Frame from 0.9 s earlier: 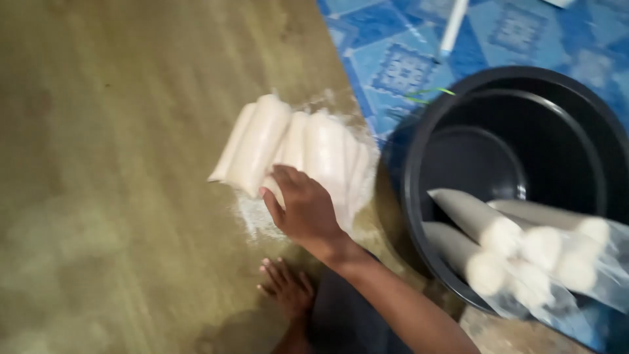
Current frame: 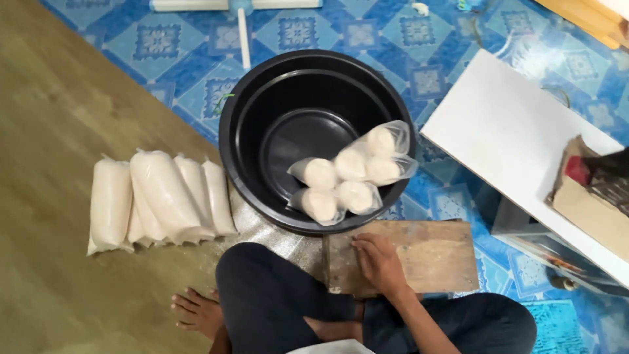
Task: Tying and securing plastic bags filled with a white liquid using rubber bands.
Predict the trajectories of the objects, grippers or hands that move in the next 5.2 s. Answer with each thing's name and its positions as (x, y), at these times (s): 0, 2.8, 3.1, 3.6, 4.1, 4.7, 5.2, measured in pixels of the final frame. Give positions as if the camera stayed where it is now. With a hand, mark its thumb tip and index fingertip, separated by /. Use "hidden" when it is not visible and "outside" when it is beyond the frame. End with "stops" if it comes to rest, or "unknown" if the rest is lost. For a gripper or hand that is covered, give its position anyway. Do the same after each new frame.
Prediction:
clear plastic bag with white filling: (381, 141) (381, 141) (381, 141) (372, 134) (361, 137) (372, 119) (441, 131)
right hand: (358, 251)/(354, 243) (395, 244)/(390, 233) (389, 231)/(386, 221) (388, 129)/(404, 123) (380, 119)/(383, 122) (396, 97)/(392, 101) (494, 99)/(480, 104)

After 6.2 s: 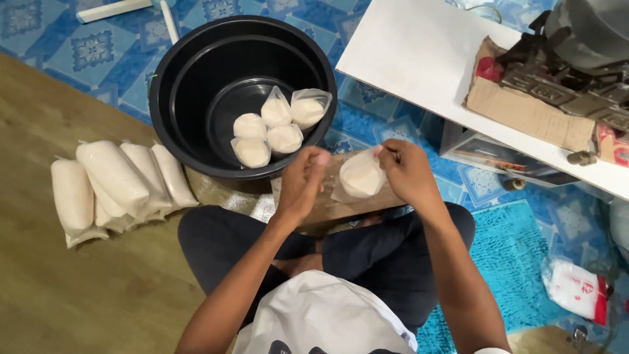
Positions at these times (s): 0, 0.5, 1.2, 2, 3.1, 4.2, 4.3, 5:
clear plastic bag with white filling: (361, 177) (370, 177) (361, 184) (376, 182) (372, 182) (361, 179) stops
left hand: (326, 159)/(331, 160) (362, 179)/(367, 168) (348, 166)/(352, 166) (374, 223)/(375, 145) (359, 177)/(353, 176) (348, 166)/(349, 171) (345, 163)/(347, 170) (355, 159)/(360, 166)
right hand: (382, 147)/(375, 156) (398, 153)/(391, 163) (400, 162)/(397, 157) (402, 167)/(398, 163) (399, 186)/(387, 157) (391, 168)/(387, 164) (388, 169)/(385, 165) (364, 172)/(361, 155)

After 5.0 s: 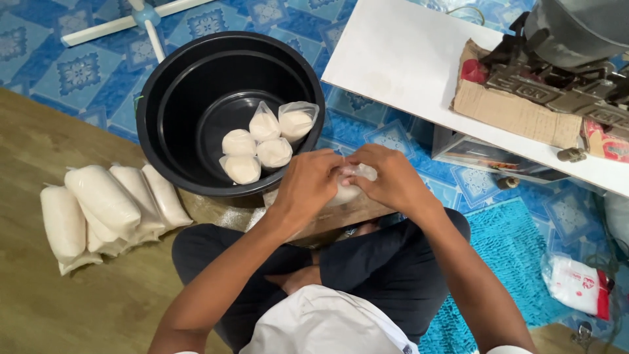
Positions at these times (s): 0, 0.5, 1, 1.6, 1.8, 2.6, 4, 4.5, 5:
clear plastic bag with white filling: (349, 185) (323, 182) (334, 178) (338, 180) (338, 181) (346, 184) (339, 183) (336, 187) (336, 188)
left hand: (339, 168)/(345, 174) (326, 219)/(297, 160) (331, 214)/(317, 182) (334, 226)/(320, 171) (352, 224)/(337, 170) (354, 223)/(343, 174) (328, 172)/(325, 170) (329, 173)/(324, 168) (334, 179)/(328, 175)
right hand: (350, 179)/(346, 163) (337, 165)/(328, 168) (353, 146)/(350, 142) (350, 153)/(343, 158) (347, 153)/(339, 158) (356, 162)/(349, 171) (361, 170)/(362, 168) (363, 169)/(362, 167) (355, 212)/(340, 147)

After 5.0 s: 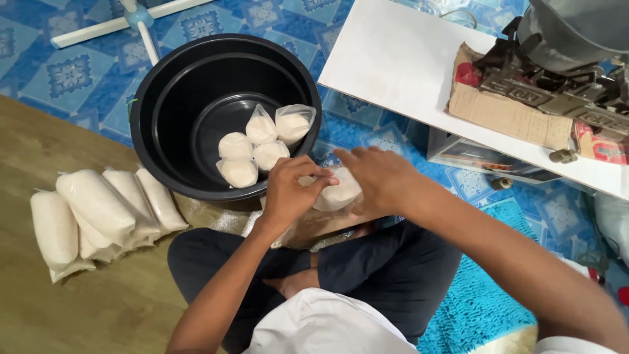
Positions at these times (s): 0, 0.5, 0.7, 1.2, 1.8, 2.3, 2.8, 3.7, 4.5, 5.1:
clear plastic bag with white filling: (338, 189) (335, 188) (334, 188) (333, 188) (337, 187) (337, 186) (346, 194) (327, 181) (321, 186) (323, 187)
left hand: (335, 180)/(330, 176) (333, 182)/(328, 179) (332, 183)/(327, 177) (357, 205)/(345, 167) (357, 198)/(345, 182) (356, 198)/(347, 176) (347, 226)/(339, 166) (349, 202)/(327, 162) (344, 207)/(328, 163) (341, 203)/(332, 174)
right hand: (356, 213)/(341, 148) (361, 188)/(365, 178) (354, 197)/(372, 186) (360, 179)/(373, 178) (371, 172)/(380, 184) (372, 171)/(380, 181) (364, 167)/(362, 167) (355, 181)/(363, 176) (342, 202)/(345, 172) (354, 180)/(361, 190)

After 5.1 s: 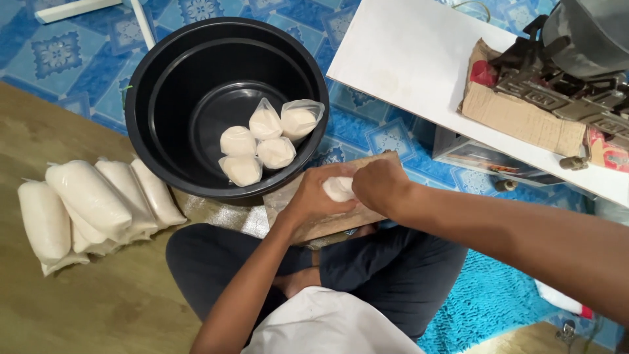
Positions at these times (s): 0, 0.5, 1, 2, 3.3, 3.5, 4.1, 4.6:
clear plastic bag with white filling: (339, 189) (343, 190) (348, 191) (347, 194) (342, 192) (344, 190) (354, 196) (356, 196)
left hand: (360, 208)/(352, 178) (360, 208)/(350, 184) (364, 208)/(356, 183) (347, 180)/(350, 182) (366, 206)/(355, 188) (366, 206)/(356, 186) (351, 187)/(350, 182) (343, 183)/(343, 185)
right hand: (370, 183)/(376, 193) (374, 180)/(386, 193) (372, 186)/(389, 195) (355, 215)/(367, 169) (358, 177)/(370, 186) (355, 189)/(367, 178) (385, 179)/(384, 174) (401, 184)/(402, 193)

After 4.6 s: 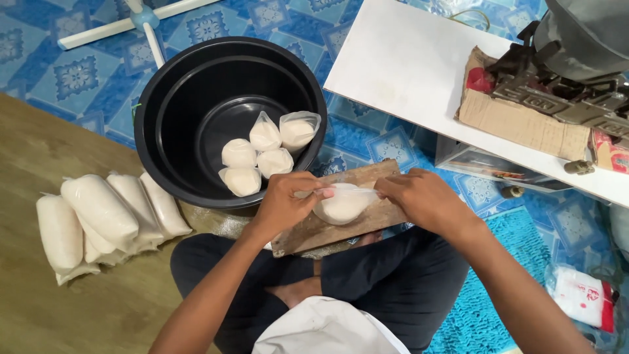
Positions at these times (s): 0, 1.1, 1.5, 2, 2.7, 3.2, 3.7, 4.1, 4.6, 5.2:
clear plastic bag with white filling: (344, 203) (344, 205) (334, 213) (342, 211) (341, 210) (343, 212) (343, 218) (351, 193) (370, 179) (504, 236)
left hand: (329, 191)/(329, 192) (335, 213)/(323, 188) (332, 205)/(320, 192) (334, 203)/(327, 199) (314, 212)/(306, 212) (338, 198)/(313, 223) (331, 216)/(328, 223) (344, 186)/(341, 192) (351, 150)/(359, 167) (449, 228)/(408, 237)
right hand: (389, 188)/(391, 197) (383, 206)/(382, 185) (344, 208)/(355, 179) (359, 199)/(368, 203) (368, 202)/(373, 204) (363, 201)/(381, 219) (359, 218)/(375, 222) (372, 203)/(384, 212) (381, 193)/(387, 187) (389, 214)/(389, 214)

